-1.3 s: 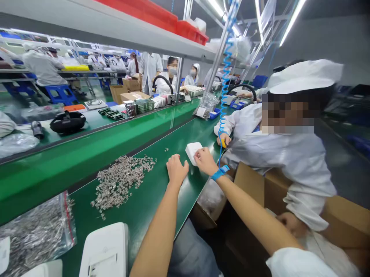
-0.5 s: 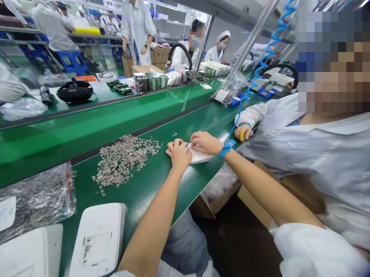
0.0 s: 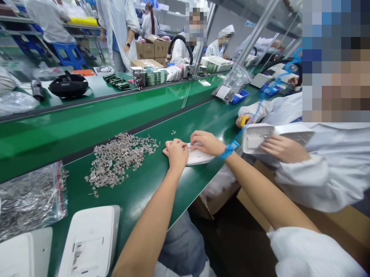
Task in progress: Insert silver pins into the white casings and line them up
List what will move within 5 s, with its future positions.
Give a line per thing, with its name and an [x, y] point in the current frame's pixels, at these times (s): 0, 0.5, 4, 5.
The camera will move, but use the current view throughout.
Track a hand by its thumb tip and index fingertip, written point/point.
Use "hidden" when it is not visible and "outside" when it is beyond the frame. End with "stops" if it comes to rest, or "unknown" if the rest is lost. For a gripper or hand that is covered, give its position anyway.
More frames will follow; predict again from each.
white plastic casing: hidden hidden [208, 114] [187, 159]
left hand: [186, 146]/[188, 147] [187, 147]/[188, 148] [160, 168]/[156, 162] [181, 162]/[179, 162]
right hand: [190, 147]/[191, 147] [195, 149]/[191, 150] [198, 120]/[200, 120] [194, 176]/[194, 173]

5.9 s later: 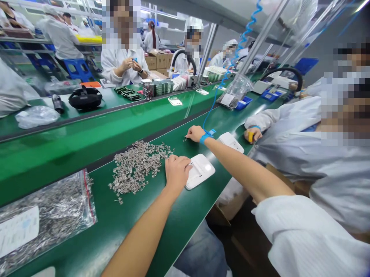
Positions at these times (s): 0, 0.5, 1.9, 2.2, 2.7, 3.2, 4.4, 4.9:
white plastic casing: [198, 171] [197, 175] [197, 178] [196, 178] [196, 177] [196, 174] [103, 253] [93, 276]
white plastic casing: [231, 142] [231, 142] [231, 142] [231, 142] [231, 142] [231, 142] [212, 159] [198, 171]
left hand: [191, 166]/[192, 165] [180, 163]/[186, 160] [184, 166]/[184, 167] [186, 167]/[184, 168] [186, 167]/[184, 168] [186, 168]/[184, 167] [169, 217]/[169, 208] [188, 170]/[188, 165]
right hand: [186, 136]/[189, 137] [196, 138]/[195, 138] [191, 165]/[190, 167] [191, 169]/[191, 168] [196, 171]/[191, 171] [197, 170]/[191, 170] [208, 156]/[210, 154] [184, 139]/[184, 140]

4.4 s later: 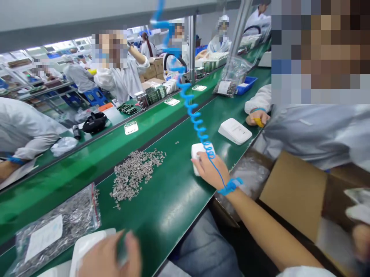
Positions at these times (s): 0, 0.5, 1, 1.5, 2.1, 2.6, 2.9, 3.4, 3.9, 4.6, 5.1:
white plastic casing: [92, 250] [83, 268] stops
white plastic casing: [202, 158] [189, 173] [188, 173] [185, 181] [189, 179] [187, 181] [187, 180] [162, 210] [116, 241] [119, 247] [119, 247]
white plastic casing: [235, 131] [235, 131] [235, 131] [235, 131] [235, 131] [235, 131] [235, 131] [235, 131] [233, 132] [201, 159] [209, 155]
left hand: [149, 220]/[149, 212] [177, 173]/[178, 168] [175, 167]/[179, 165] [175, 168]/[178, 168] [178, 170]/[179, 169] [180, 172]/[181, 170] [181, 172]/[181, 171] [147, 221]/[145, 214] [155, 213]/[155, 204] [187, 160]/[189, 151] [190, 156]/[188, 150]
right hand: [194, 156]/[198, 153] [176, 141]/[177, 142] [189, 151]/[185, 153] [182, 169]/[181, 171] [182, 171]/[184, 170] [186, 177]/[182, 177] [186, 176]/[182, 176] [189, 148]/[188, 151] [213, 132]/[224, 125] [161, 154]/[163, 152] [171, 144]/[174, 144]

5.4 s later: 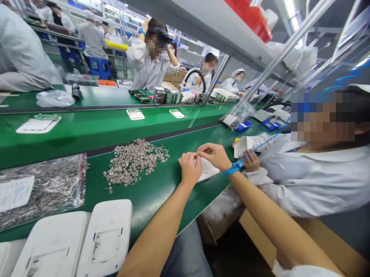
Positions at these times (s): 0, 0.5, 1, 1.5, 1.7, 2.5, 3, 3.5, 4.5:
white plastic casing: [206, 169] [197, 171] [203, 168] [201, 172] [199, 172] [200, 171] [200, 171] [199, 170] [134, 238]
left hand: [197, 157]/[199, 158] [196, 154]/[198, 151] [198, 161]/[199, 155] [194, 156]/[194, 155] [193, 163]/[193, 162] [194, 163]/[193, 164] [195, 164]/[193, 164] [194, 164]/[192, 164] [115, 263]/[102, 251]
right hand: [198, 152]/[200, 152] [200, 157]/[195, 154] [201, 162]/[201, 161] [200, 159]/[200, 159] [200, 162]/[199, 165] [203, 166]/[198, 166] [202, 166]/[197, 166] [201, 166]/[197, 167] [189, 166]/[187, 166]

